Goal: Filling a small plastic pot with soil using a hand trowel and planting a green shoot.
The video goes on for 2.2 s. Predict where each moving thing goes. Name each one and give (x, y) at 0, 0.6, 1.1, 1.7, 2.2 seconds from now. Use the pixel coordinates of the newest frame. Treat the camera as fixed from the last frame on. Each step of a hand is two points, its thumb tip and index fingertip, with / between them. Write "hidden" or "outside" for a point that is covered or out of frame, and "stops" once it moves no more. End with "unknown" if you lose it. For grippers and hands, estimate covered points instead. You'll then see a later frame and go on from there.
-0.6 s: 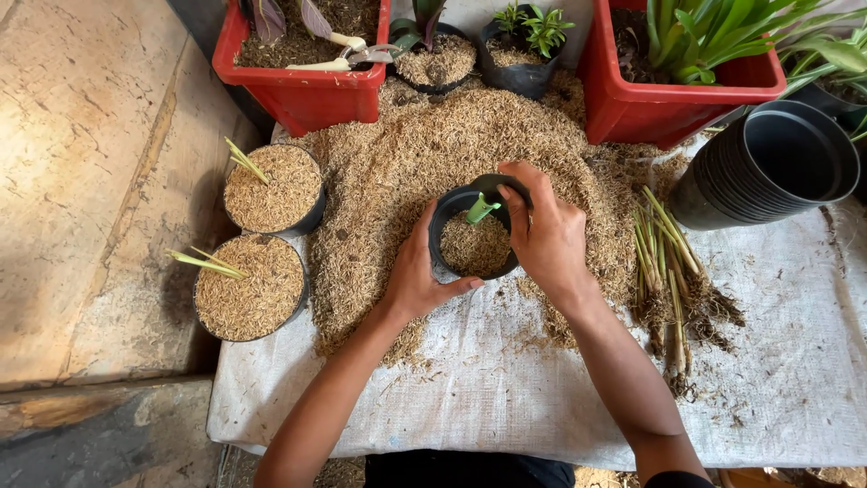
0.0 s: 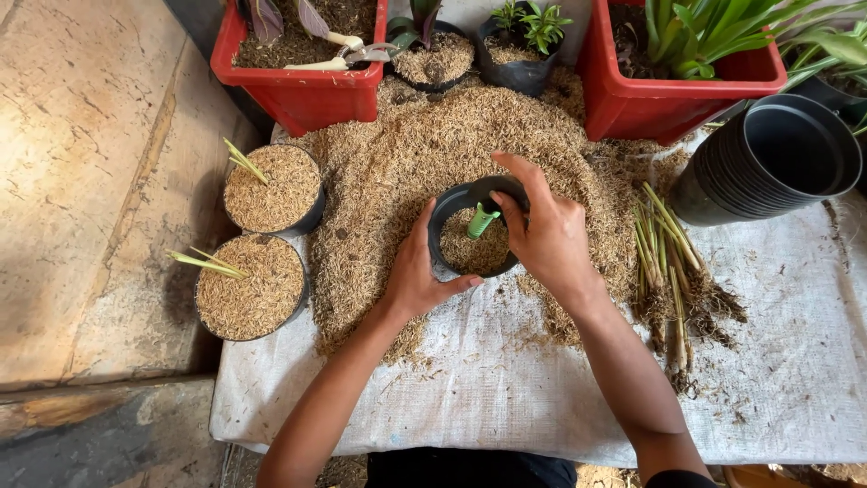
short green shoot: (481, 221) (495, 229) (506, 222) (492, 222) (470, 226)
right hand: (498, 193)/(494, 156) (509, 203)/(499, 171) (516, 196)/(510, 172) (510, 200)/(507, 184) (498, 203)/(496, 184)

